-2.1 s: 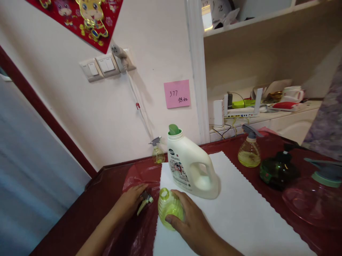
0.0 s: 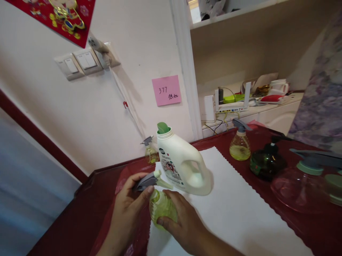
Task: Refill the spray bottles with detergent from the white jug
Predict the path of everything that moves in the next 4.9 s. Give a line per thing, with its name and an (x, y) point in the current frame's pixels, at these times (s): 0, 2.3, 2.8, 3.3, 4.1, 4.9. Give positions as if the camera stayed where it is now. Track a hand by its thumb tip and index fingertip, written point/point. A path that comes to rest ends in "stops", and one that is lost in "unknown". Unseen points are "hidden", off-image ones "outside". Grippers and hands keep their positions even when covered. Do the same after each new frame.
ribbed yellow-green spray bottle: (162, 208) (164, 209) (165, 209) (163, 213) (157, 220) (154, 221)
grey and pale green spray head with tube: (151, 182) (147, 191) (146, 191) (151, 185) (149, 187) (150, 188)
left hand: (153, 183)/(146, 176) (153, 196)/(154, 188) (156, 195)/(155, 189) (154, 192)/(157, 182) (157, 195)/(159, 186) (154, 198)/(160, 185)
right hand: (160, 221)/(162, 192) (161, 219)/(162, 191) (162, 219)/(162, 192) (160, 196)/(161, 170) (151, 189)/(156, 197) (152, 190)/(155, 197)

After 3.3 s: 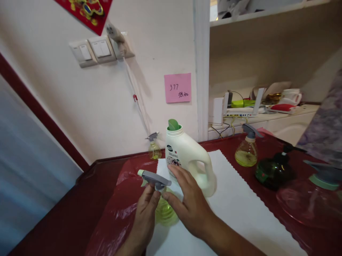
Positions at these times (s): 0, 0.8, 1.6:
ribbed yellow-green spray bottle: (166, 209) (161, 215) (158, 216)
right hand: (165, 191)/(167, 166) (157, 184)/(160, 193) (158, 185)/(160, 192)

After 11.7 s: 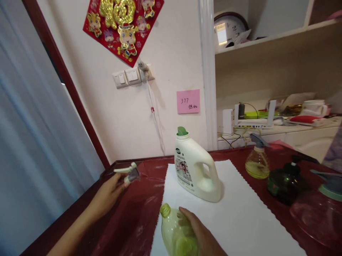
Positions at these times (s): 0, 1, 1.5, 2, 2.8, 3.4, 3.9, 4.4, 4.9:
white detergent jug: (196, 168) (196, 168) (196, 168) (196, 168) (202, 175) (227, 188) (223, 192) (219, 195) (223, 195)
smooth clear yellow spray bottle: (178, 233) (178, 229) (176, 199) (173, 198) (174, 197) stops
right hand: (178, 251)/(178, 209) (176, 253)/(178, 206) (183, 236)/(190, 195) (197, 209)/(199, 187) (196, 161)/(206, 153) (209, 196)/(216, 170) unknown

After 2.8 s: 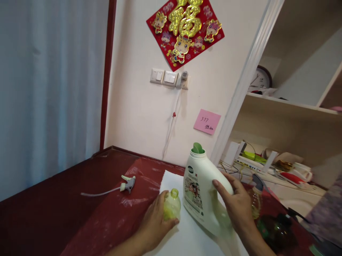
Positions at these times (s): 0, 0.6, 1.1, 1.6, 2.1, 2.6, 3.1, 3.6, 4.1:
white detergent jug: (206, 193) (246, 216) (242, 218) (237, 221) (240, 222) (243, 221) stops
right hand: (214, 179)/(219, 174) (242, 219)/(247, 196) unknown

